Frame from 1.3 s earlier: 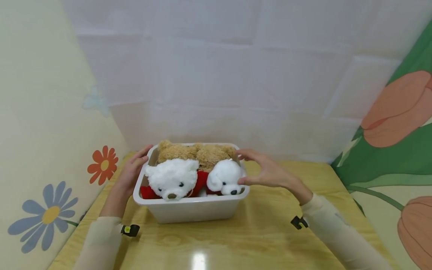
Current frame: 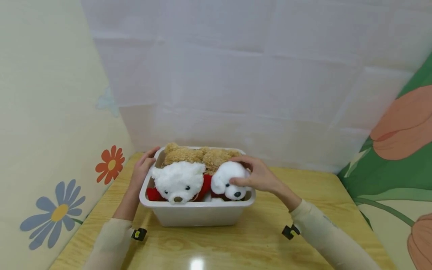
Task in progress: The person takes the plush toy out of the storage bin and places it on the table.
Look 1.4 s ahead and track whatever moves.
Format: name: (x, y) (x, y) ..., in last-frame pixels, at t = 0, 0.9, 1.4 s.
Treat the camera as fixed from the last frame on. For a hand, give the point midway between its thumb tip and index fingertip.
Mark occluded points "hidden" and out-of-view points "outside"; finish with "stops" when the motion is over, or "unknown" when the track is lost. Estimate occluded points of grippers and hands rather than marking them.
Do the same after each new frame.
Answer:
small white plush dog in red shirt: (229, 184) (229, 177) (233, 171)
right hand: (222, 172) (221, 154) (231, 144)

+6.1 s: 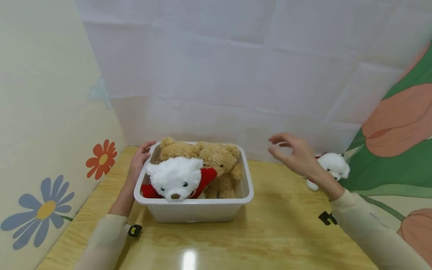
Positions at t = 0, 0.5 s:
right hand: (262, 145) (203, 153)

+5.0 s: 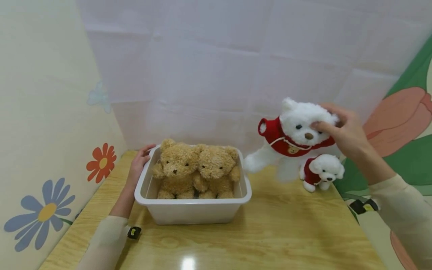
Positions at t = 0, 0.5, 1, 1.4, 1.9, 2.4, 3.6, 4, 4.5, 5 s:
white teddy bear in red sweater: (296, 140) (300, 150) (294, 159) (292, 162) (291, 164) (290, 164) (288, 160) stops
right hand: (304, 117) (304, 127) (294, 136) (292, 141) (291, 144) (291, 141) (256, 129) (229, 143) (211, 153) (211, 162)

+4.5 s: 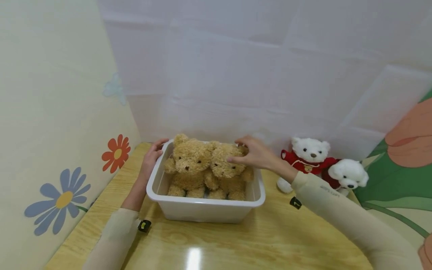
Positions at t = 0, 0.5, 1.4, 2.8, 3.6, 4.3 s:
tan teddy bear: (228, 171) (228, 171) (228, 170) (234, 161) (239, 155) (247, 150)
right hand: (224, 151) (223, 161) (222, 156) (229, 138) (238, 128) (249, 121)

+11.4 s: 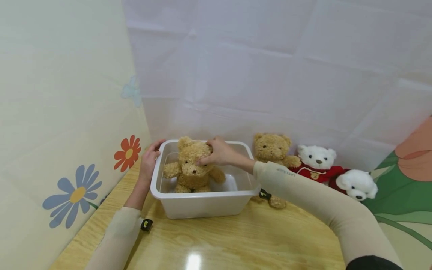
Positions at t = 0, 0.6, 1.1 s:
tan teddy bear: (194, 167) (195, 166) (198, 159)
right hand: (194, 155) (195, 149) (199, 139)

